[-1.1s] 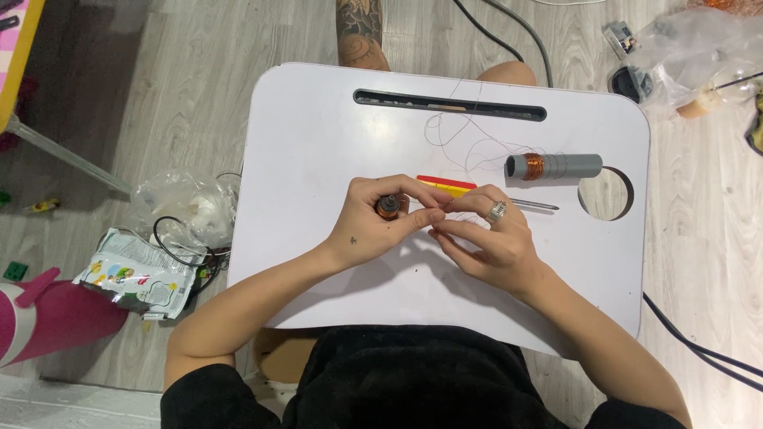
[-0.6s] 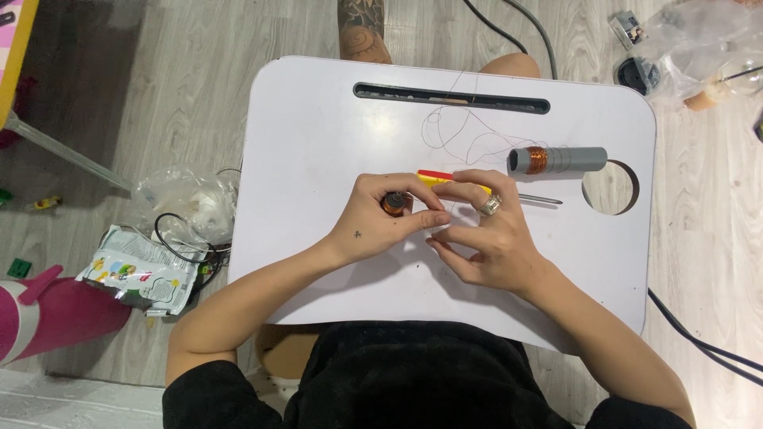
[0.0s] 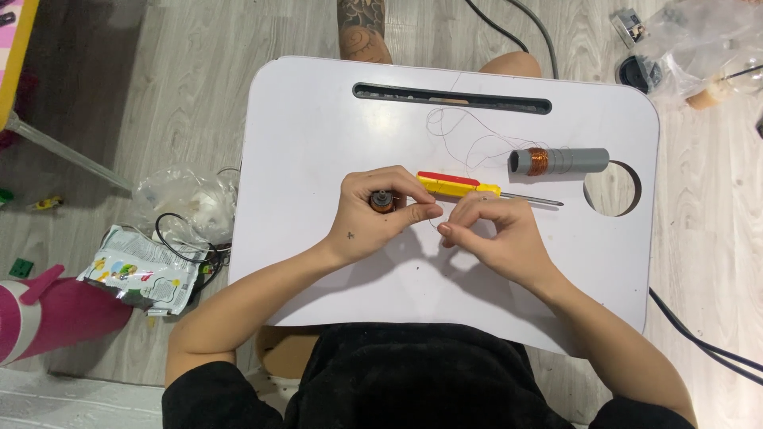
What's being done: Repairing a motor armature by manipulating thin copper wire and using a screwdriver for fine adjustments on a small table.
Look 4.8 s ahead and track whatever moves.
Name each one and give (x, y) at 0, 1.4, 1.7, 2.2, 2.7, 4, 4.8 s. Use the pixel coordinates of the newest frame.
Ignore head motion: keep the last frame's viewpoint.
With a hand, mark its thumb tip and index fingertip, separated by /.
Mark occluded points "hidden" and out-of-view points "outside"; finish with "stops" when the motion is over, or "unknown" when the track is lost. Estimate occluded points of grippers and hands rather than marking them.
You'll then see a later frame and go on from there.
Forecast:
left hand: (439, 207)/(430, 203) (440, 205)/(434, 199) (439, 210)/(438, 203) (433, 210)/(425, 211) (430, 202)/(422, 199) (437, 222)/(438, 203) (434, 202)/(446, 199)
right hand: (441, 230)/(451, 245) (460, 202)/(459, 202) (456, 200)/(458, 204) (441, 215)/(443, 210) (446, 214)/(435, 207) (469, 204)/(461, 197) (464, 201)/(455, 197)

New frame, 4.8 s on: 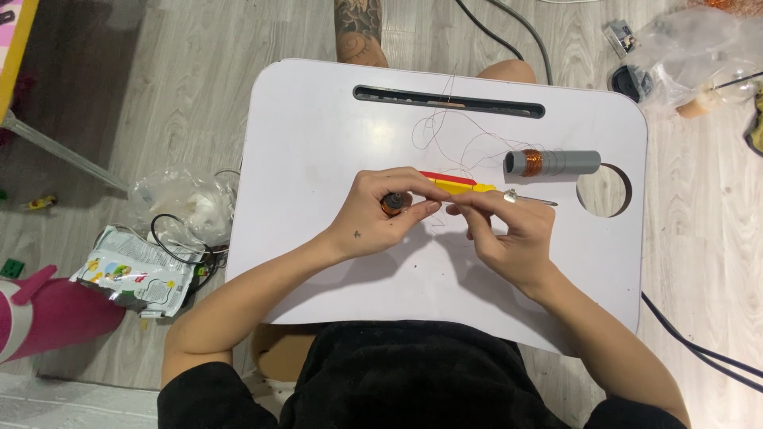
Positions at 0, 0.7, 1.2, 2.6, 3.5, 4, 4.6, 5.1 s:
small motor armature with copper windings: (393, 203) (397, 203) (398, 203) (396, 206) (402, 218) (393, 206) stops
left hand: (433, 203)/(446, 200) (434, 202)/(443, 195) (435, 200)/(441, 194) (434, 214)/(422, 212) (452, 246)/(425, 232) (439, 206)/(443, 204) (431, 204)/(444, 208) (425, 199)/(442, 215)
right hand: (462, 203)/(454, 199) (451, 204)/(449, 191) (447, 211)/(456, 196) (457, 217)/(442, 208) (441, 228)/(450, 222) (452, 217)/(451, 207) (449, 216)/(447, 213) (456, 218)/(440, 195)

